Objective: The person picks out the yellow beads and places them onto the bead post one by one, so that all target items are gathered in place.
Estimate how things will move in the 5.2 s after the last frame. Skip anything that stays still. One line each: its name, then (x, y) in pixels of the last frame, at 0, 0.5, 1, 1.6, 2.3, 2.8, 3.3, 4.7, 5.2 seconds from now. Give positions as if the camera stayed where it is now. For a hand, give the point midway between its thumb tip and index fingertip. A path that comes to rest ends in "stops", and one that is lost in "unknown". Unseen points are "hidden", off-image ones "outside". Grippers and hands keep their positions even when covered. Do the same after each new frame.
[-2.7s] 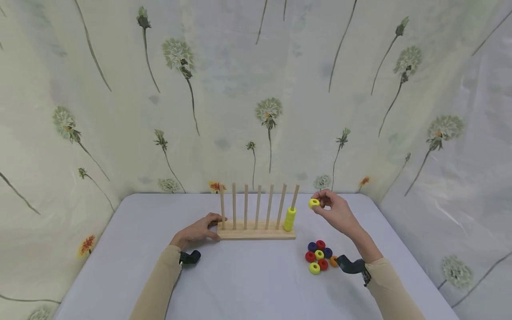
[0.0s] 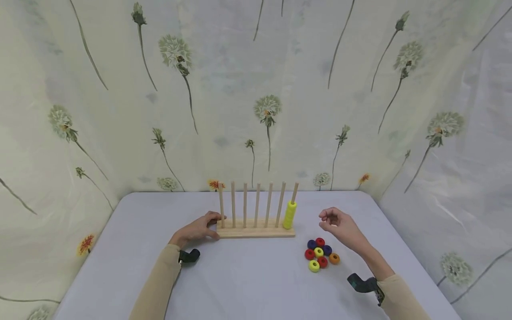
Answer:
yellow bead: (314, 266) (314, 266) (314, 266) (314, 266) (314, 265) (315, 243) (315, 201) (298, 180) (293, 201)
right hand: (327, 218) (331, 254) (329, 266) (324, 261) (321, 261) (322, 240) (321, 199) (304, 181) (305, 181)

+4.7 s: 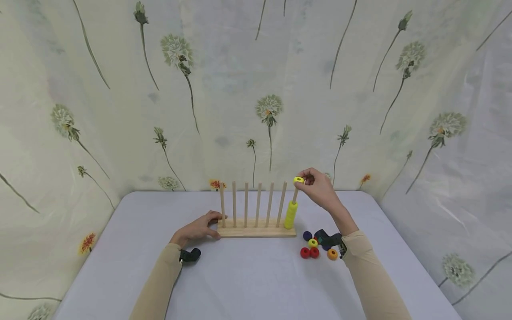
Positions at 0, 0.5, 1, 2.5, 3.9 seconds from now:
yellow bead: (299, 180) (294, 201) stops
right hand: (306, 181) (306, 181) (314, 200) (320, 239) (320, 232)

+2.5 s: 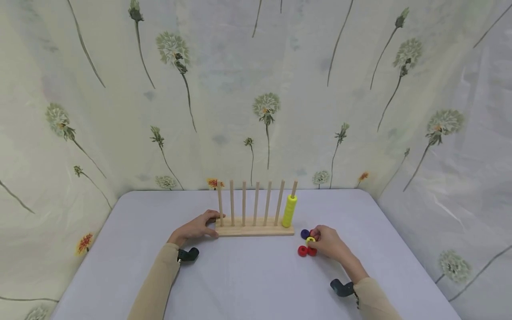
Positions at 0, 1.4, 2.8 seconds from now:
yellow bead: (310, 240) (312, 233) (297, 178)
right hand: (318, 237) (318, 230) (303, 177)

